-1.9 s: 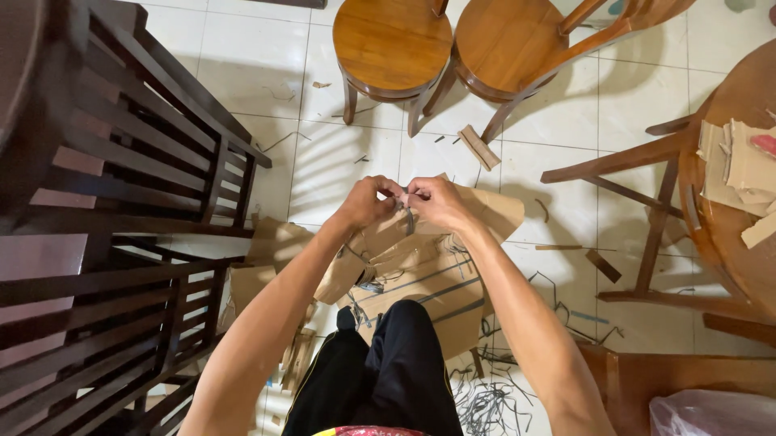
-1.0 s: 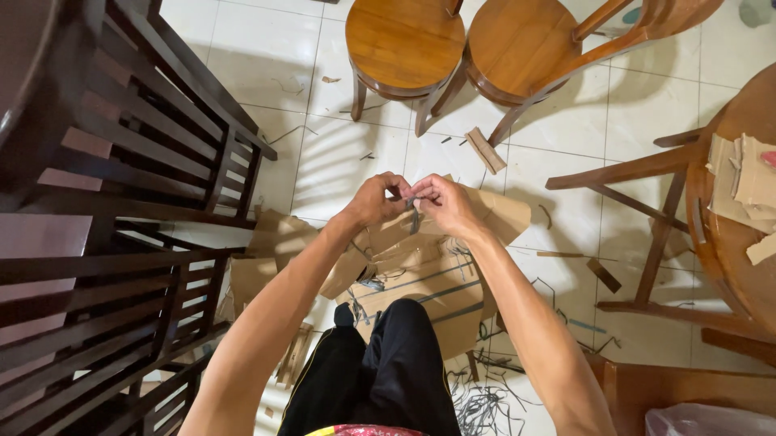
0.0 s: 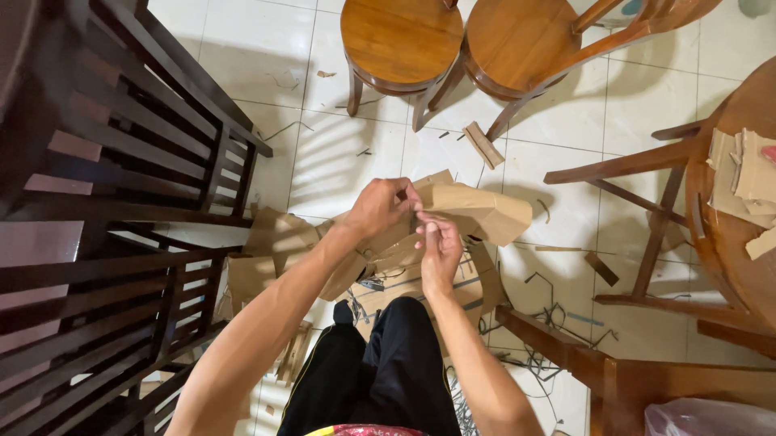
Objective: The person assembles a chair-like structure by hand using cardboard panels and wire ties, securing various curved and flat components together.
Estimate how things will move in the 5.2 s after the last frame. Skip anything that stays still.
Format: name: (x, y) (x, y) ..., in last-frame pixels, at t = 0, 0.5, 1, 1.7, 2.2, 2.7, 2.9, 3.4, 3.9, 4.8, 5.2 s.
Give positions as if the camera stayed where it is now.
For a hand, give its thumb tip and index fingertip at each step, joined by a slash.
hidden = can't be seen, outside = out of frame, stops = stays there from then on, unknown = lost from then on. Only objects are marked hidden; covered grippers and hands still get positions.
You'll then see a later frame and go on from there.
left hand: (418, 207)/(415, 204) (416, 208)/(416, 206) (423, 211)/(418, 212) (411, 193)/(408, 196) (413, 212)/(414, 212) (407, 208)/(405, 204) (403, 218)/(402, 213) (417, 216)/(416, 204) (410, 215)/(412, 210) (409, 214)/(408, 207) (409, 216)/(405, 210)
right hand: (431, 222)/(425, 219) (432, 225)/(428, 222) (425, 230)/(418, 226) (425, 237)/(416, 241) (425, 216)/(426, 210) (416, 223)/(417, 222) (418, 221)/(416, 221) (418, 221)/(414, 218) (422, 214)/(422, 207) (417, 218)/(416, 211) (414, 221)/(413, 216)

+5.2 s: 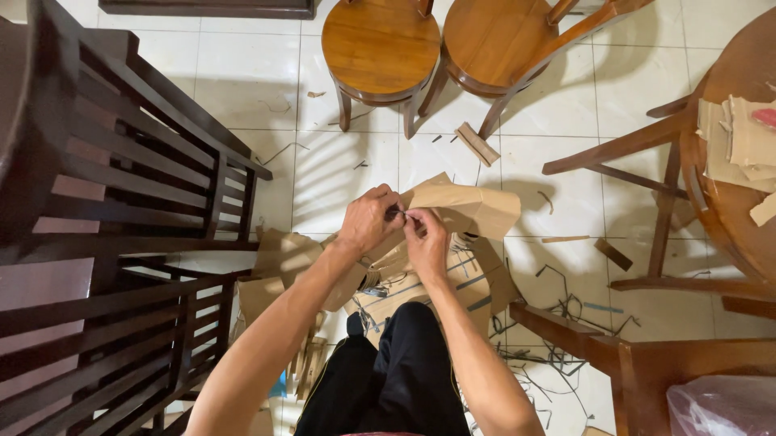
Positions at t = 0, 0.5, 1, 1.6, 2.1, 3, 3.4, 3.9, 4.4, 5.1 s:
gray plastic tie string: (403, 212) (404, 213) (403, 213) (405, 208) (408, 204) (402, 232) stops
left hand: (401, 216)/(397, 210) (403, 217)/(398, 211) (399, 215)/(397, 209) (401, 216)/(399, 215) (401, 214)/(399, 211) (324, 370)/(320, 349) (318, 363)/(320, 343) (346, 360)/(345, 343) (383, 378)/(380, 361) (420, 351)/(428, 333)
right hand: (406, 220)/(404, 215) (409, 218)/(407, 214) (410, 219)/(407, 214) (407, 219)/(405, 214) (408, 204)/(410, 202) (461, 382)/(458, 389) (459, 398)/(458, 402) (449, 393)/(447, 393) (433, 377)/(430, 374) (458, 355)/(459, 352)

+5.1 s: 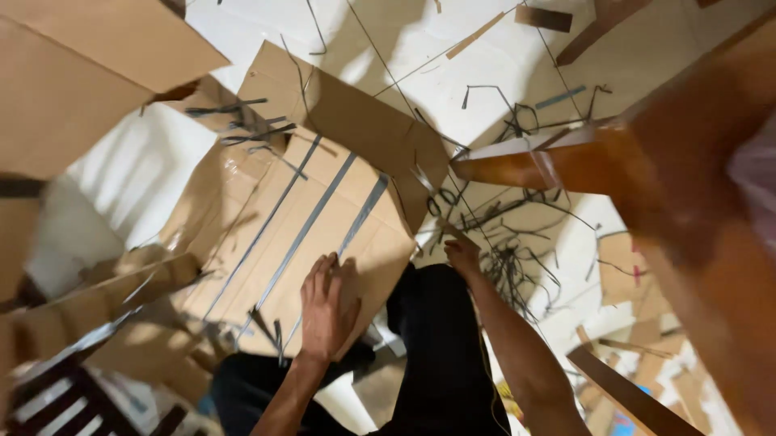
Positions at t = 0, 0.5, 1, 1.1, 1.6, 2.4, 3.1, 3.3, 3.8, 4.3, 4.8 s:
gray plastic tie string: hidden hidden (492, 220) (497, 224) (518, 199) (256, 228) (209, 284) (138, 244) outside outside outside
left hand: (358, 296)/(349, 265) (350, 304)/(341, 287) (351, 308)/(346, 296) (353, 309)/(348, 299) (356, 304)/(352, 297) (288, 288)/(285, 262) outside unknown
right hand: (446, 246)/(447, 239) (439, 218)/(445, 221) (505, 192)/(507, 190) (521, 193)/(519, 193) (527, 193)/(528, 181) (270, 243)/(269, 241) (252, 340)/(246, 348) (162, 275)/(161, 309) (100, 143)/(93, 147) outside outside

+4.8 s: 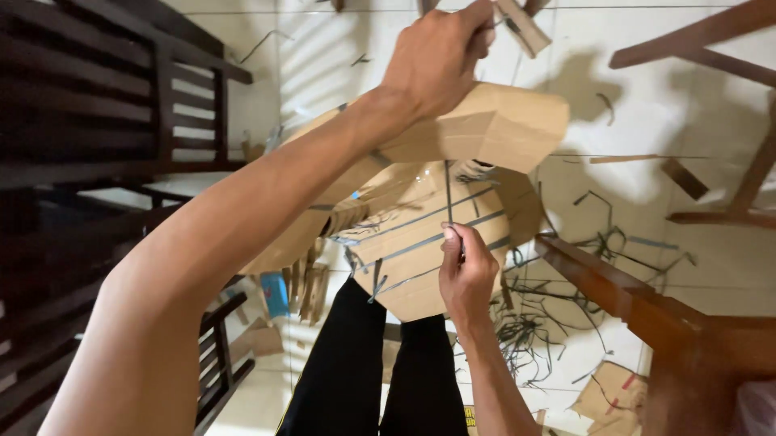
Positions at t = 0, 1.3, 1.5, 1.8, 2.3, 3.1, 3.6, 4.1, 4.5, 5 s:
gray plastic tie string: (449, 188) (504, 100) (512, 91) (506, 81) (503, 104) (500, 99) (485, 119) (481, 125) stops
left hand: (483, 39)/(481, 38) (467, 138)/(469, 139) (479, 130)/(482, 128) (493, 116)/(496, 113) (546, 46)/(547, 63) (516, 82)/(502, 97) (510, 32)/(509, 62) (504, 42)/(506, 68) (501, 45)/(501, 73) (489, 93)/(470, 111)
right hand: (449, 231)/(445, 225) (485, 80)/(495, 73) (491, 83)/(500, 72) (502, 91)/(506, 75) (496, 114)/(489, 107) (509, 107)/(507, 102) (496, 169)/(481, 165) (468, 156)/(488, 141) (497, 138)/(495, 124) (489, 110)/(489, 103)

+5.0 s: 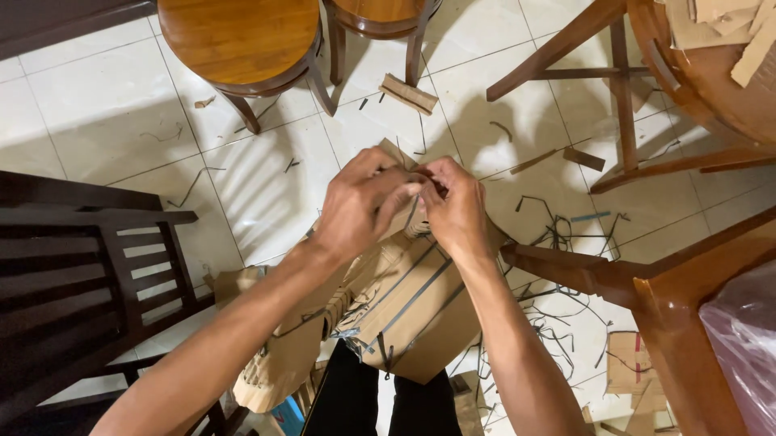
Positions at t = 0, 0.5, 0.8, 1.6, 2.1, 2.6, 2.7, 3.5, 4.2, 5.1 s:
cardboard-wrapped chair: (370, 272) (370, 272) (370, 272) (370, 272) (370, 272) (370, 272) (370, 272) (370, 272) (370, 272) (400, 271)
gray plastic tie string: (416, 194) (415, 177) (411, 178) (410, 185) (409, 179) (411, 181) (412, 182) (413, 183) (410, 187) (418, 192)
left hand: (415, 178)/(406, 190) (417, 185)/(427, 157) (400, 182)/(411, 172) (403, 187)/(400, 182) (394, 175)/(387, 159) (407, 192)/(404, 193) (406, 192)/(404, 193) (400, 201)/(397, 201) (361, 249)/(338, 186) (317, 223)/(316, 197)
right hand: (418, 180)/(416, 175) (423, 180)/(413, 183) (415, 174)/(413, 173) (417, 186)/(411, 178) (422, 187)/(414, 186) (420, 182)/(413, 186) (416, 180)/(411, 185) (426, 162)/(426, 163) (428, 157)/(433, 160) (451, 376)/(456, 369)

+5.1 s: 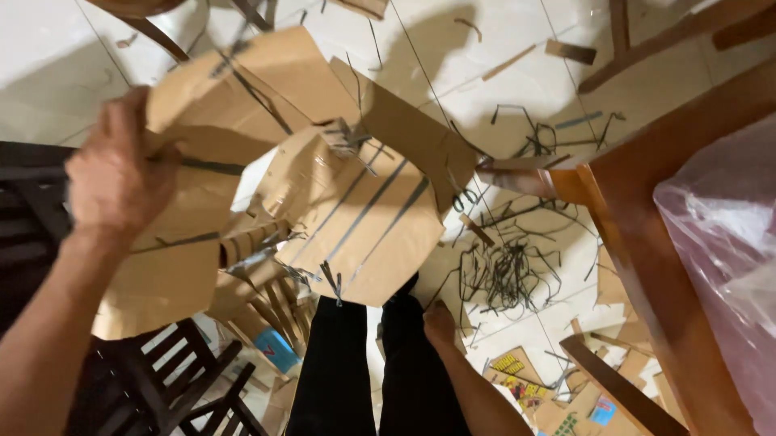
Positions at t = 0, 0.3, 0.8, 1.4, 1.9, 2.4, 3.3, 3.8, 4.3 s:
cardboard-wrapped chair: (297, 188) (309, 189) (304, 183) (304, 189) (303, 189) (310, 181) (298, 189) (313, 144) outside
left hand: (169, 132)/(139, 90) (170, 138)/(138, 88) (191, 144)/(157, 88) (189, 140)/(155, 91) (177, 142)/(160, 88) (192, 125)/(152, 58) (165, 183)/(127, 152) (149, 126)/(104, 64) outside
right hand: (426, 310)/(433, 302) (423, 287)/(438, 284) (417, 250)/(415, 262) (420, 248)/(427, 270) (433, 255)/(435, 253) (442, 254)/(448, 257) (432, 265)/(434, 269) (445, 251)/(444, 249) (483, 162)/(477, 166)

